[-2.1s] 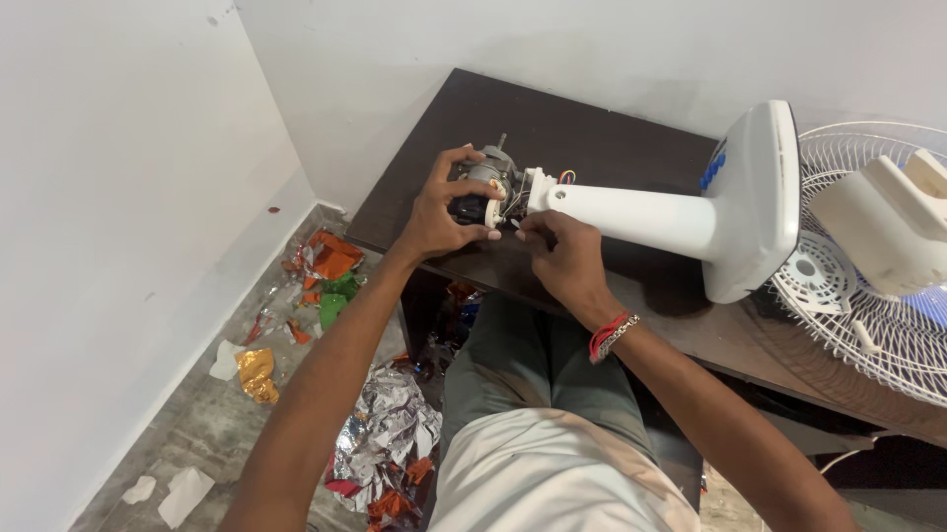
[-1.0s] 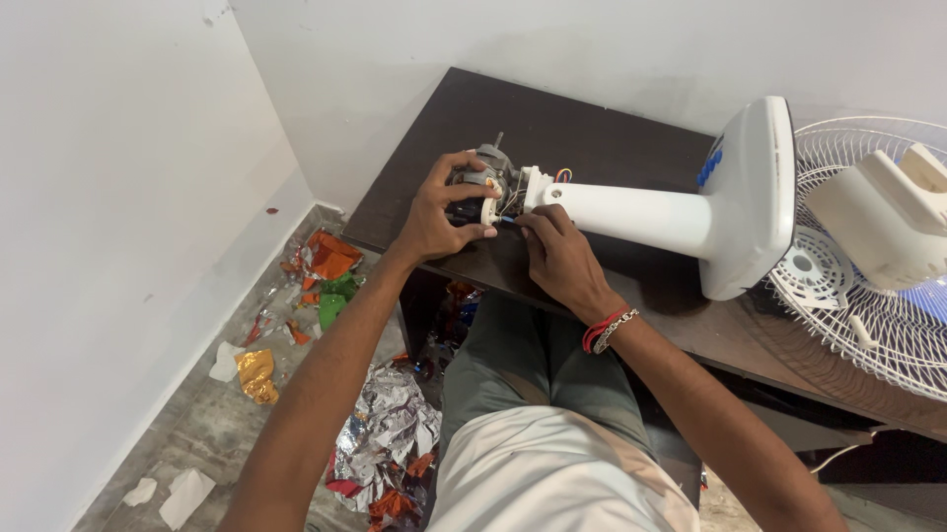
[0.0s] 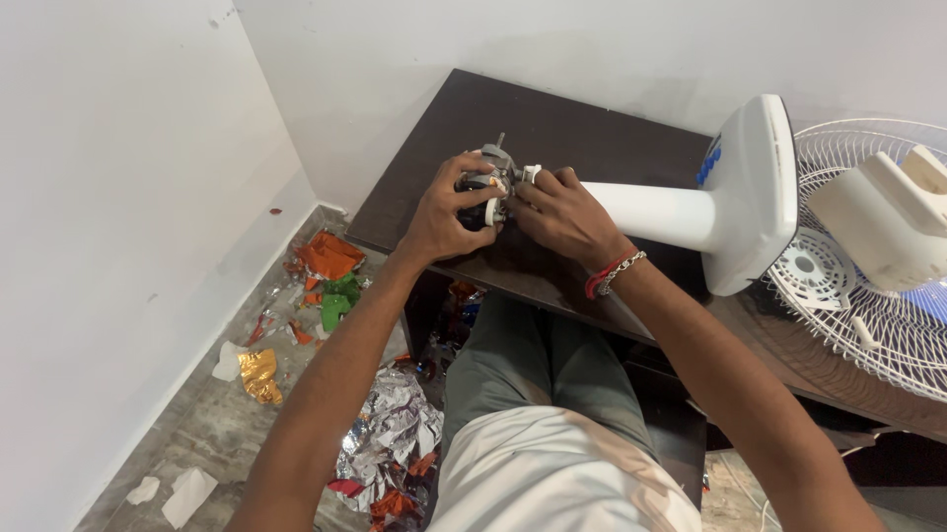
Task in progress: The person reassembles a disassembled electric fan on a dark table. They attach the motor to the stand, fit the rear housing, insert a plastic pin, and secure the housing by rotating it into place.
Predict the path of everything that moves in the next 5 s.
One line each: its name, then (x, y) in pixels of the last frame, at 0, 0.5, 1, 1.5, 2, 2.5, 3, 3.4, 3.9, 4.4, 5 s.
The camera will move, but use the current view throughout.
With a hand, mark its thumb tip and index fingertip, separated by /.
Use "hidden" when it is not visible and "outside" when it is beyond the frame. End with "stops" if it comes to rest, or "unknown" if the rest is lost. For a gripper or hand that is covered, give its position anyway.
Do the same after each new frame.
small blue screwdriver: (522, 233) (526, 239) (528, 244) (523, 226) (516, 232) (515, 227) (515, 225) (514, 223) (515, 222) (514, 222) (577, 241)
right hand: (524, 219)/(513, 200) (530, 223)/(510, 204) (525, 258)/(524, 246) (530, 228)/(533, 221) (526, 248)/(530, 240) (547, 250)/(532, 225) (545, 249)/(532, 224) (549, 238)/(535, 218) (527, 227)/(536, 222) (530, 229)/(537, 224) (591, 252)/(594, 242)

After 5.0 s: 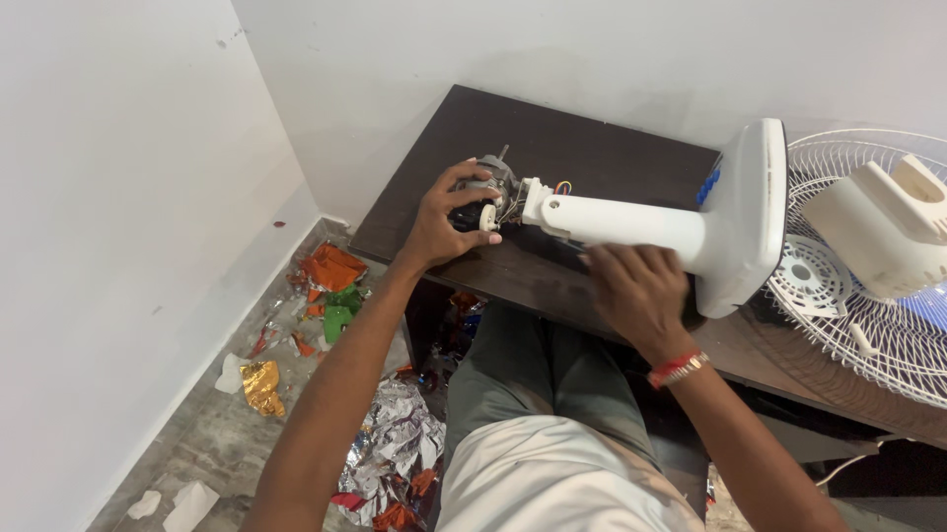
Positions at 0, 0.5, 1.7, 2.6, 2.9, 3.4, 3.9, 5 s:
white fan stand with motor: (639, 229) (629, 198) (616, 172) (618, 165) stops
small blue screwdriver: (577, 248) (617, 232) (715, 267) stops
left hand: (500, 245)/(497, 199) (501, 241)/(486, 206) (502, 237)/(489, 203) (464, 178)/(455, 164) (472, 186)/(469, 189) (474, 189)/(471, 190) (476, 190)/(474, 192) (487, 237)/(486, 177)
right hand: (591, 259)/(594, 249) (627, 243)/(629, 235) (704, 277)/(715, 274) (540, 241)/(575, 162) (564, 223)/(580, 170) (535, 229)/(528, 243) (536, 231)/(524, 243) (574, 195)/(569, 161)

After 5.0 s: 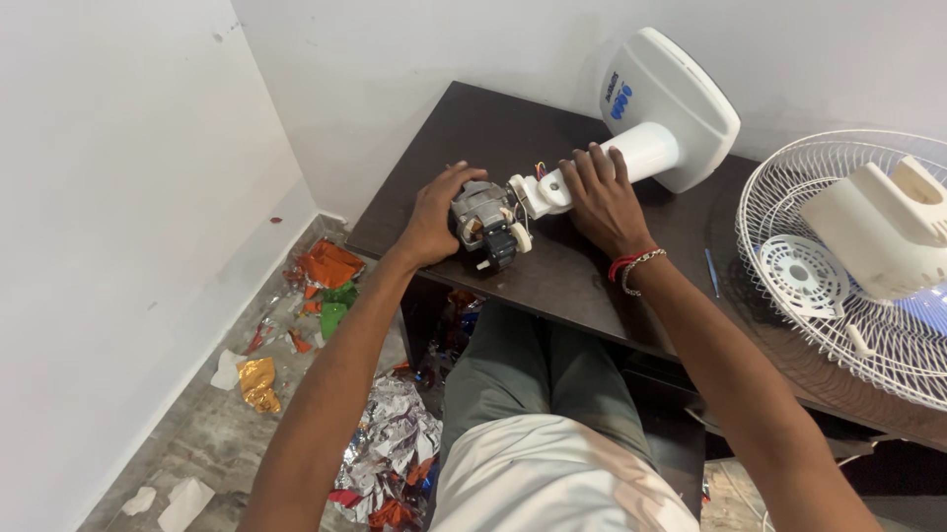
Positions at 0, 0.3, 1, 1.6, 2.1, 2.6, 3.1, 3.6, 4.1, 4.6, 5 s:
white fan stand with motor: (618, 160) (621, 161) (632, 146) (618, 143) (610, 134) (621, 119) (626, 148) (622, 171) (608, 180) (604, 179) (598, 168)
left hand: (484, 235)/(483, 174) (479, 242)/(477, 197) (459, 276)/(453, 177) (448, 277)/(464, 230) (489, 256)/(475, 211) (510, 176)/(515, 158) (577, 137)/(536, 117) outside/(588, 28) outside outside outside
right hand: (571, 193)/(566, 159) (575, 195)/(566, 164) (591, 203)/(561, 167) (590, 196)/(553, 153) (592, 210)/(572, 121) (577, 172)/(596, 106) (577, 153)/(613, 81) (595, 143)/(640, 55) (597, 143)/(637, 75) (590, 136)/(629, 85) (582, 139)/(670, 59)

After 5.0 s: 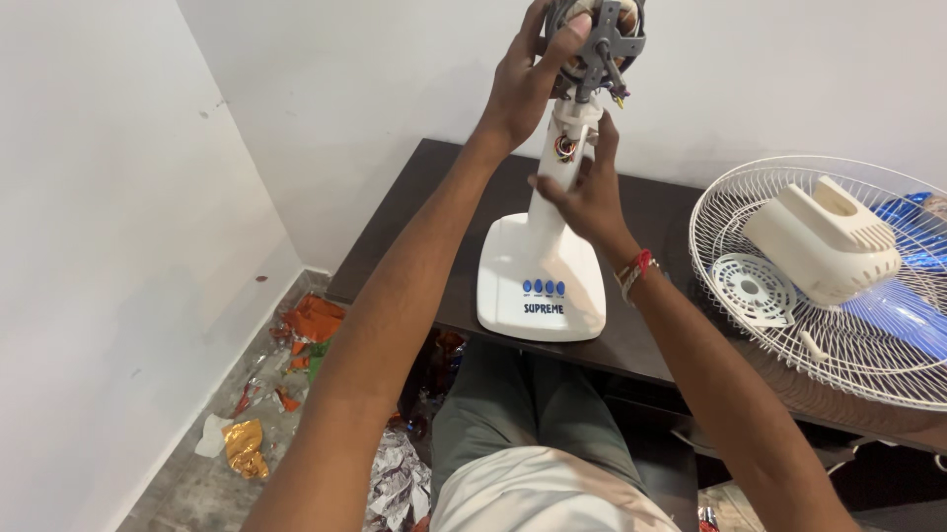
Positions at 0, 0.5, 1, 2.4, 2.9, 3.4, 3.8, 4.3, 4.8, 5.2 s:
white fan stand with motor: (550, 204) (553, 206) (555, 200) (550, 204) (554, 192) (561, 188) (577, 184) (622, 186) (604, 203) (583, 210)
left hand: (574, 30)/(576, 0) (573, 41)/(560, 3) (574, 47)/(566, 65) (592, 164)/(571, 125) (608, 110)/(506, 9) (666, 23)/(611, 17) (604, 23)/(541, 13) (441, 158)/(444, 158) (485, 270)/(454, 210) (486, 297)/(455, 226)
right hand: (537, 180)/(603, 110) (540, 207)/(611, 134) (543, 200)/(616, 127) (538, 289)/(571, 216) (539, 294)/(594, 221) (534, 221)/(574, 185) (565, 215)/(582, 163) (602, 199)/(596, 171) (598, 217)/(592, 191) (575, 225)/(574, 193)

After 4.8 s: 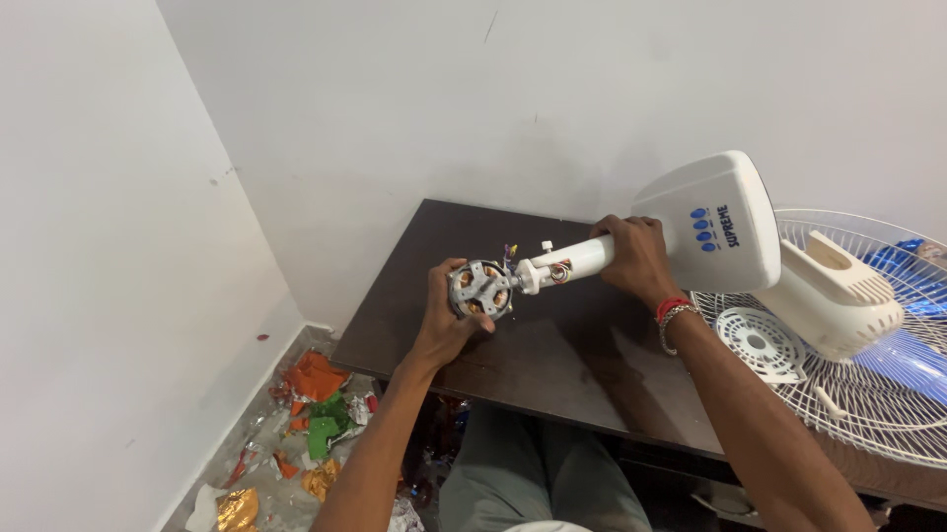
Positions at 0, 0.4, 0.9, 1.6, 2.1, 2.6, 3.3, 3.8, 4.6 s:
white fan stand with motor: (610, 251) (589, 258) (577, 257) (578, 253) (585, 250) (581, 249) (577, 246) (551, 259) (564, 250)
cream plastic rear motor housing: (829, 299) (829, 299) (829, 299) (829, 299) (836, 300) (890, 279) (676, 290) (608, 268) (625, 242)
left hand: (492, 324)/(458, 262) (494, 352)/(460, 278) (489, 355)/(456, 289) (482, 355)/(469, 291) (486, 351)/(459, 277) (480, 343)/(451, 273) (473, 326)/(436, 266) (478, 329)/(436, 269) (493, 348)/(462, 279)
right hand: (605, 264)/(597, 238) (581, 272)/(578, 240) (587, 275)/(564, 240) (628, 270)/(622, 255) (842, 321)/(928, 270) (858, 311)/(899, 294) (649, 352)/(675, 302) (606, 306)/(633, 255) (632, 265)/(632, 238)

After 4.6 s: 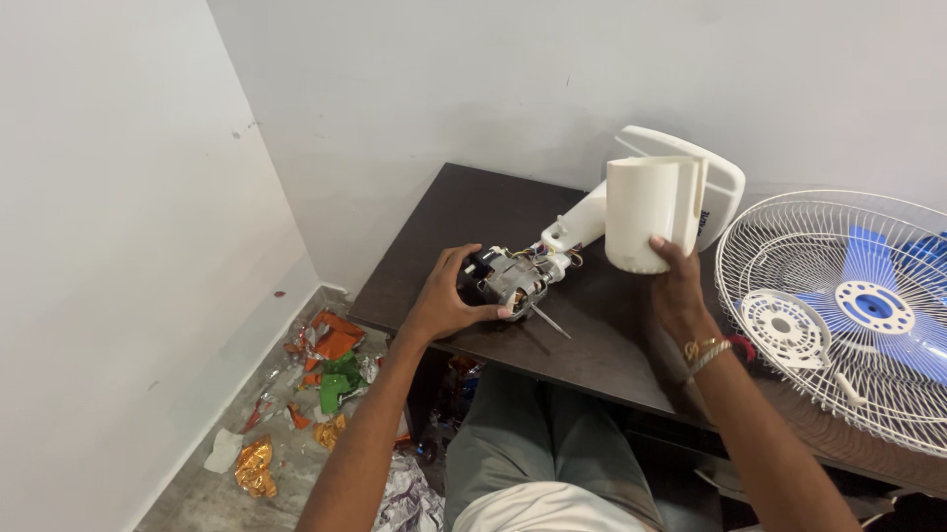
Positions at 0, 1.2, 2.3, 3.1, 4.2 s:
white fan stand with motor: (586, 220) (605, 210) stops
cream plastic rear motor housing: (653, 213) (554, 303) (440, 268) (443, 272) (448, 247)
left hand: (508, 316)/(479, 246) (547, 333)/(537, 242) (416, 296)/(395, 226) (436, 269)/(386, 244) (439, 243)/(399, 216)
right hand: (655, 238)/(656, 212) (564, 344)/(570, 267) (560, 308)/(563, 338) (566, 319)/(561, 337) (582, 335)/(571, 272)

